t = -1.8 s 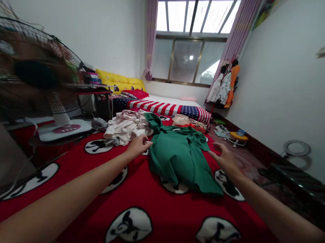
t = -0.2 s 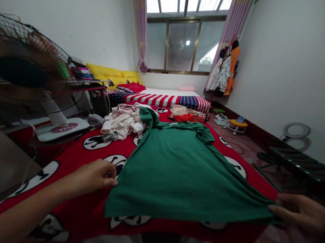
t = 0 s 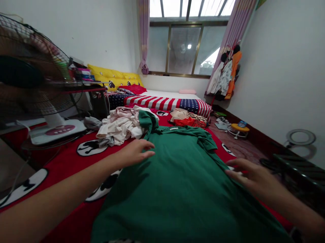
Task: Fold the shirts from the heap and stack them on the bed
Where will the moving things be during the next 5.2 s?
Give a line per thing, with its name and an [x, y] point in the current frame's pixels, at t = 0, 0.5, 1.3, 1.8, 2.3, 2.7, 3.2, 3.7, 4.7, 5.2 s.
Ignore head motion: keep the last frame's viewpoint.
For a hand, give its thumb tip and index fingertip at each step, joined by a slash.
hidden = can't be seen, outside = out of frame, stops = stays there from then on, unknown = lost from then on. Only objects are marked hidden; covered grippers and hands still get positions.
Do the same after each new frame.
green T-shirt: [180, 181] [186, 166] [180, 152] [182, 155] [184, 158] [183, 155] [185, 153] [182, 154] [165, 153] [164, 151]
heap of pale pink and white shirts: [121, 125] [121, 125] [121, 125] [121, 125] [129, 122] [130, 119] [128, 116] stops
left hand: [154, 153]/[155, 150] [170, 152]/[170, 143] [170, 152]/[170, 142] [169, 151]/[170, 144] [146, 137]/[150, 130] [146, 130]/[150, 127] [142, 123]/[145, 122] [151, 136]/[152, 133] [134, 150]/[137, 142] [134, 151]/[140, 146]
right hand: [228, 172]/[226, 167] [215, 142]/[219, 141] [165, 124]/[165, 124] [164, 125]/[165, 125] [167, 134]/[166, 134] [167, 135]/[166, 134] [166, 135]/[166, 135] [164, 135]/[170, 129] [160, 125]/[163, 124] [163, 127]/[163, 128]

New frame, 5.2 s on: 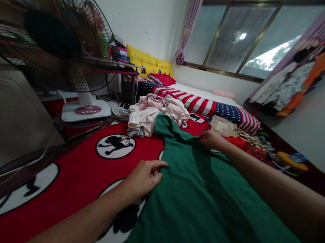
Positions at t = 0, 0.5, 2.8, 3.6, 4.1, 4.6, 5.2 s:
green T-shirt: [203, 188] [199, 179] [210, 190] [211, 186] [214, 197] [216, 206] [235, 207]
left hand: [161, 175]/[169, 166] [161, 176]/[168, 168] [166, 176]/[165, 172] [165, 179]/[167, 172] [164, 192]/[154, 191] [170, 238]/[170, 228] outside
right hand: [200, 142]/[199, 142] [193, 129]/[196, 121] [253, 152]/[254, 149] unknown

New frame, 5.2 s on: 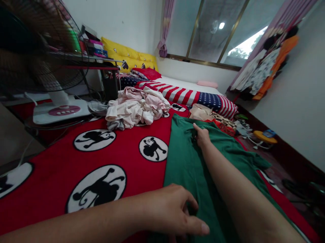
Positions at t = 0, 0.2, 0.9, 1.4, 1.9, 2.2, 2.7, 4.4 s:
green T-shirt: [203, 172] [203, 175] [207, 182] [203, 171] [202, 165] [202, 162] [204, 165] [210, 184]
left hand: [210, 233]/[201, 214] [202, 224]/[196, 208] outside [196, 157]/[188, 141] [197, 158]/[190, 143] [197, 158]/[192, 141] [197, 157]/[189, 141] [195, 156]/[190, 143]
right hand: [193, 122]/[195, 125] [191, 126]/[196, 129] [201, 135]/[208, 132] [199, 129]/[202, 131] [188, 117]/[190, 117] [180, 116]/[180, 117] [188, 125]/[187, 121] [230, 134]/[229, 132]

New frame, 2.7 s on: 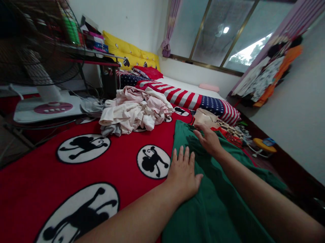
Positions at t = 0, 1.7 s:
green T-shirt: [211, 182] [217, 205]
right hand: [192, 133]/[191, 127] [240, 147]/[238, 144]

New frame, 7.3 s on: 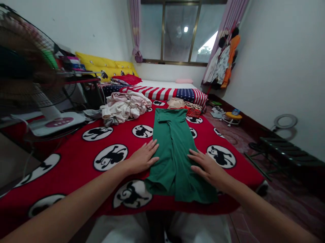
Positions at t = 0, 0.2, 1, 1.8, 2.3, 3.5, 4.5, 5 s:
green T-shirt: [175, 152] [174, 149] [174, 152] [175, 151] [175, 151] [175, 153] [172, 159] [172, 136]
left hand: [158, 159]/[159, 147] [154, 176]/[156, 170] [149, 199]/[156, 195] [171, 188]/[178, 184] [170, 187]/[175, 184] [145, 156]/[157, 153] [145, 184]/[164, 180] [162, 125]/[160, 129]
right hand: [191, 167]/[187, 157] [196, 192]/[192, 178] [209, 195]/[200, 184] [213, 174]/[207, 171] [192, 202]/[188, 200] [211, 180]/[200, 171] [206, 199]/[193, 200] [184, 126]/[186, 127]

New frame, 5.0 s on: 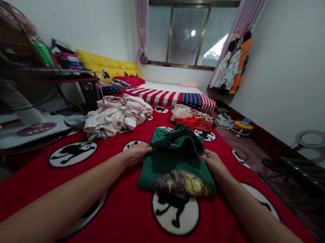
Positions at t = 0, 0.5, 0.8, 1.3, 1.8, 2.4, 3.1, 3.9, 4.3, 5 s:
left hand: [163, 147]/[160, 151] [164, 150]/[160, 149] [170, 141]/[164, 132] [162, 126]/[159, 126] [161, 131]/[159, 120] [199, 179]/[194, 152] [184, 143]/[185, 136] [172, 144]/[167, 132] [159, 172]/[159, 146] [152, 163]/[156, 149]
right hand: [195, 148]/[197, 148] [194, 151]/[195, 151] [191, 135]/[194, 140] [197, 135]/[199, 135] [200, 134]/[202, 134] [202, 135]/[206, 144] [188, 134]/[187, 127] [185, 141]/[187, 134] [186, 141]/[187, 135] [177, 191]/[170, 171]

